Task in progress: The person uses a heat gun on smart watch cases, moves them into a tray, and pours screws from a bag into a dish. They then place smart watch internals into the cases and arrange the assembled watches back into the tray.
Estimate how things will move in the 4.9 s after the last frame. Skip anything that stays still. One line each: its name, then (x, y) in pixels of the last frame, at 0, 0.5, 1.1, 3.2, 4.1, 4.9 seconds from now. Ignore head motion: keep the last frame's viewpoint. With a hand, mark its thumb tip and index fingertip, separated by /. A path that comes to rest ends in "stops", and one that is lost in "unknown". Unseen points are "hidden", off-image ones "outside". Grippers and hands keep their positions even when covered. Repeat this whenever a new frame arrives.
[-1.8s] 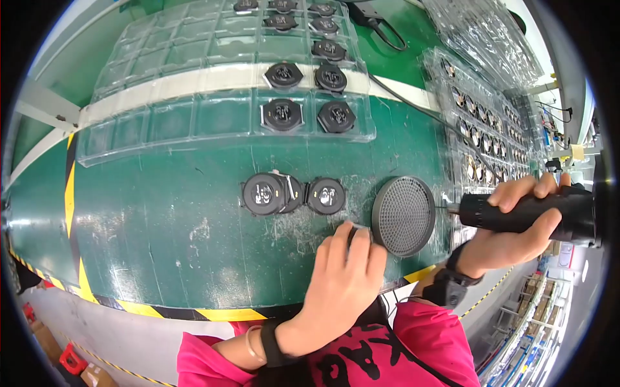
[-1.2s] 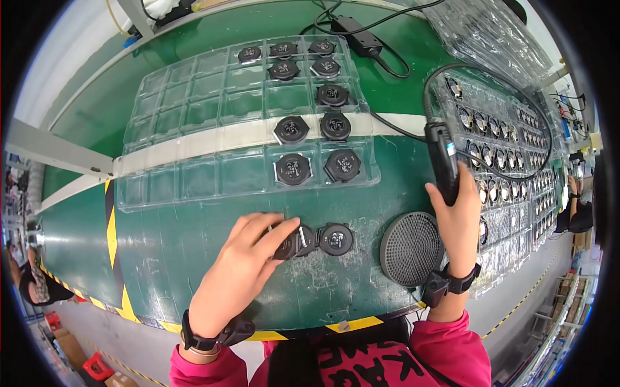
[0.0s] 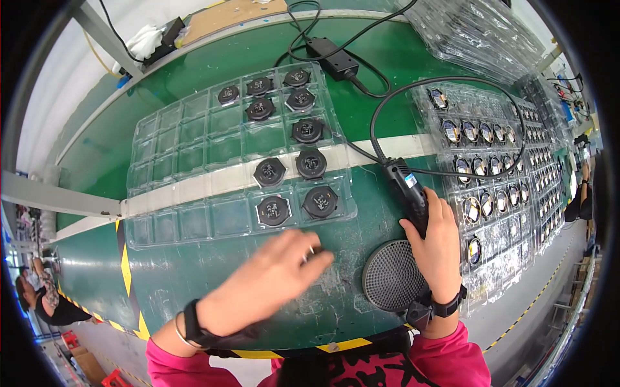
clear plastic tray of watch cases: (237, 158) (237, 158) (237, 158) (230, 158) (217, 287) (180, 326)
round black watch case: (313, 254) (264, 138) (264, 138) (264, 138) (228, 271) (174, 305)
stack of black watch cases: (306, 254) (232, 135) (219, 148) (236, 215) (270, 333) (237, 343)
left hand: (300, 276)/(324, 256) (245, 143)/(245, 115) (230, 160)/(229, 133) (259, 234)/(237, 180) (295, 341)/(251, 320) (257, 345)/(210, 336)

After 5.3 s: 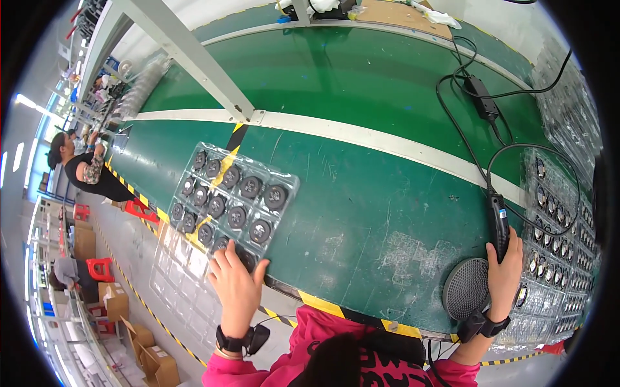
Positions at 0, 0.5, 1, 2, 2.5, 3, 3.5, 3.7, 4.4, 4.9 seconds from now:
black electric screwdriver: (500, 227) (498, 227) (491, 225) (490, 224) (490, 222) (489, 221) (503, 248) stops
round gray perforated screw dish: (468, 290) (468, 290) (468, 290) (446, 275) (270, 184) (271, 184) (272, 185) (272, 185) (278, 188) (278, 186)
clear plastic tray of watch cases: (213, 230) (171, 192) (180, 153) (201, 138) stops
round black watch case: (217, 206) (174, 162) hidden hidden hidden hidden hidden hidden hidden hidden
left hand: (263, 262)/(228, 243) (205, 185)/(185, 180) (207, 151)/(191, 145) (406, 296)/(412, 294) (256, 209)/(254, 205) (260, 208)/(254, 206) (258, 211)/(253, 206) (262, 211)/(258, 205) (264, 218)/(264, 211) (266, 217)/(265, 210)
right hand: (494, 245)/(512, 226) (494, 245)/(511, 227) (483, 243)/(505, 225) (476, 241)/(503, 227) unknown

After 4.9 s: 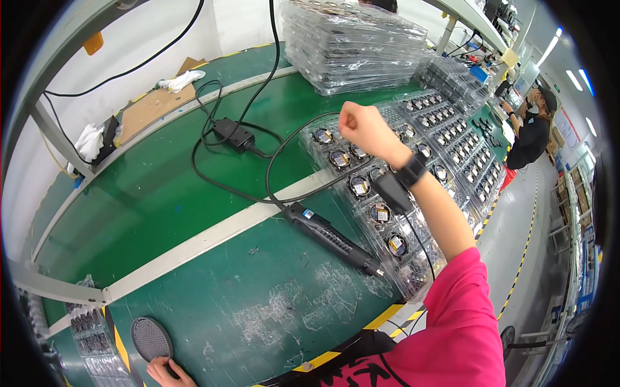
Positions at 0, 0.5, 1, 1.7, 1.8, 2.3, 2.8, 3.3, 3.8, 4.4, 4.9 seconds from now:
tiny black part: hidden (388, 280) hidden hidden hidden hidden hidden hidden hidden (405, 277) (412, 275)
left hand: (170, 362)/(165, 358) (167, 361)/(162, 358) (166, 362)/(161, 358) (161, 366)/(156, 363) (161, 366)/(155, 363) (160, 366)/(153, 362) stops
right hand: (343, 130)/(343, 124) (386, 290)/(395, 262) (394, 295)/(398, 285) (415, 281)/(416, 279) (411, 283)/(411, 281) (411, 282)/(409, 281) (412, 279)/(405, 277) (413, 279)/(407, 278) (414, 276)/(408, 277) (409, 278)/(410, 272) (407, 279)/(416, 268)

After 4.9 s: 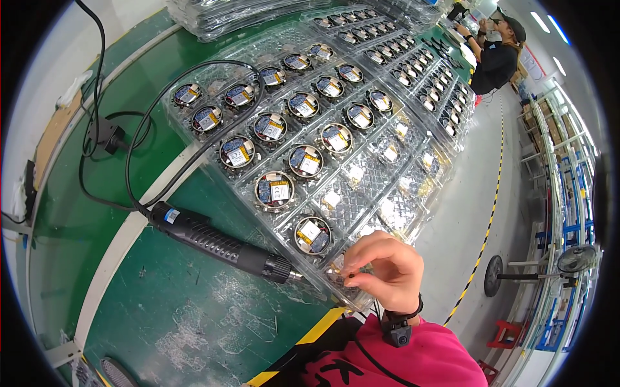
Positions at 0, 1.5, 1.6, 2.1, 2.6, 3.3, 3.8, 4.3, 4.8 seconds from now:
round gray perforated screw dish: (117, 373) (115, 368) (114, 367) (115, 367) (119, 371) (122, 372) (134, 363) (172, 356) (170, 356)
left hand: outside outside outside outside outside outside/(140, 386) (159, 382)/(157, 384) (199, 380)/(194, 379) (200, 379)/(194, 379)
right hand: (345, 280)/(354, 266) (346, 283)/(350, 272) (346, 283)/(349, 273) (351, 274)/(347, 273) (357, 264)/(343, 264) (373, 248)/(357, 251) (216, 375)/(195, 366) (159, 386)/(103, 368) unknown

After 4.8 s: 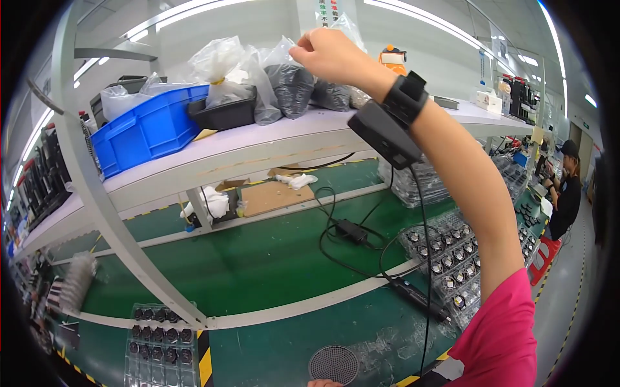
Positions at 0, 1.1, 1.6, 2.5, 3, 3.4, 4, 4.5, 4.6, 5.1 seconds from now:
round gray perforated screw dish: (334, 365) (334, 365) (334, 367) (304, 378) (306, 377) (305, 380) (316, 367) (326, 356) (324, 355) (317, 358)
plastic bag of black screws: (289, 83) (295, 74) (316, 65) (357, 338) (359, 340) (355, 342) (366, 327) (380, 313) stops
left hand: outside/(339, 386) outside/(339, 385) outside/(336, 386) outside/(293, 385) outside/(287, 365) outside/(287, 370) unknown
right hand: (288, 50)/(303, 48) (291, 38)/(292, 47) outside/(333, 14) (377, 336)/(369, 338) (371, 349)/(369, 334) (367, 346)/(368, 329) (390, 306)/(382, 310) (404, 292)/(396, 296) stops

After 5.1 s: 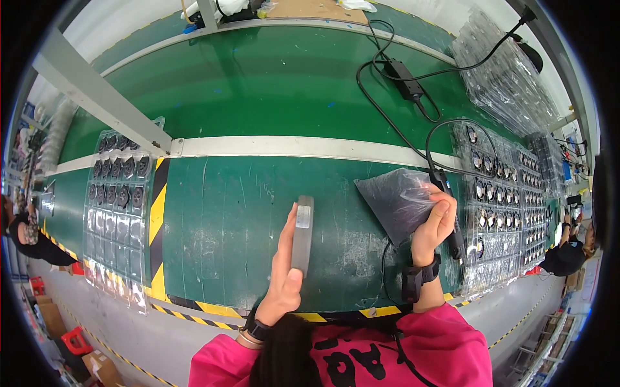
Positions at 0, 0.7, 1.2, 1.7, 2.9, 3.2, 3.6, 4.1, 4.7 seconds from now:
round gray perforated screw dish: (303, 237) (281, 230) (282, 230) (285, 232) (288, 234) (248, 224) (227, 219) (211, 221) (199, 225)
plastic bag of black screws: (396, 201) (396, 201) (396, 200) hidden (394, 202) (397, 199) (430, 200) (424, 201) (429, 203)
left hand: (304, 272)/(295, 212) (240, 240)/(263, 215) (259, 233)/(252, 220) (259, 239)/(244, 226) (303, 261)/(277, 210) (247, 259)/(233, 205) (183, 239)/(217, 196) (174, 239)/(198, 202) (163, 245)/(179, 212)

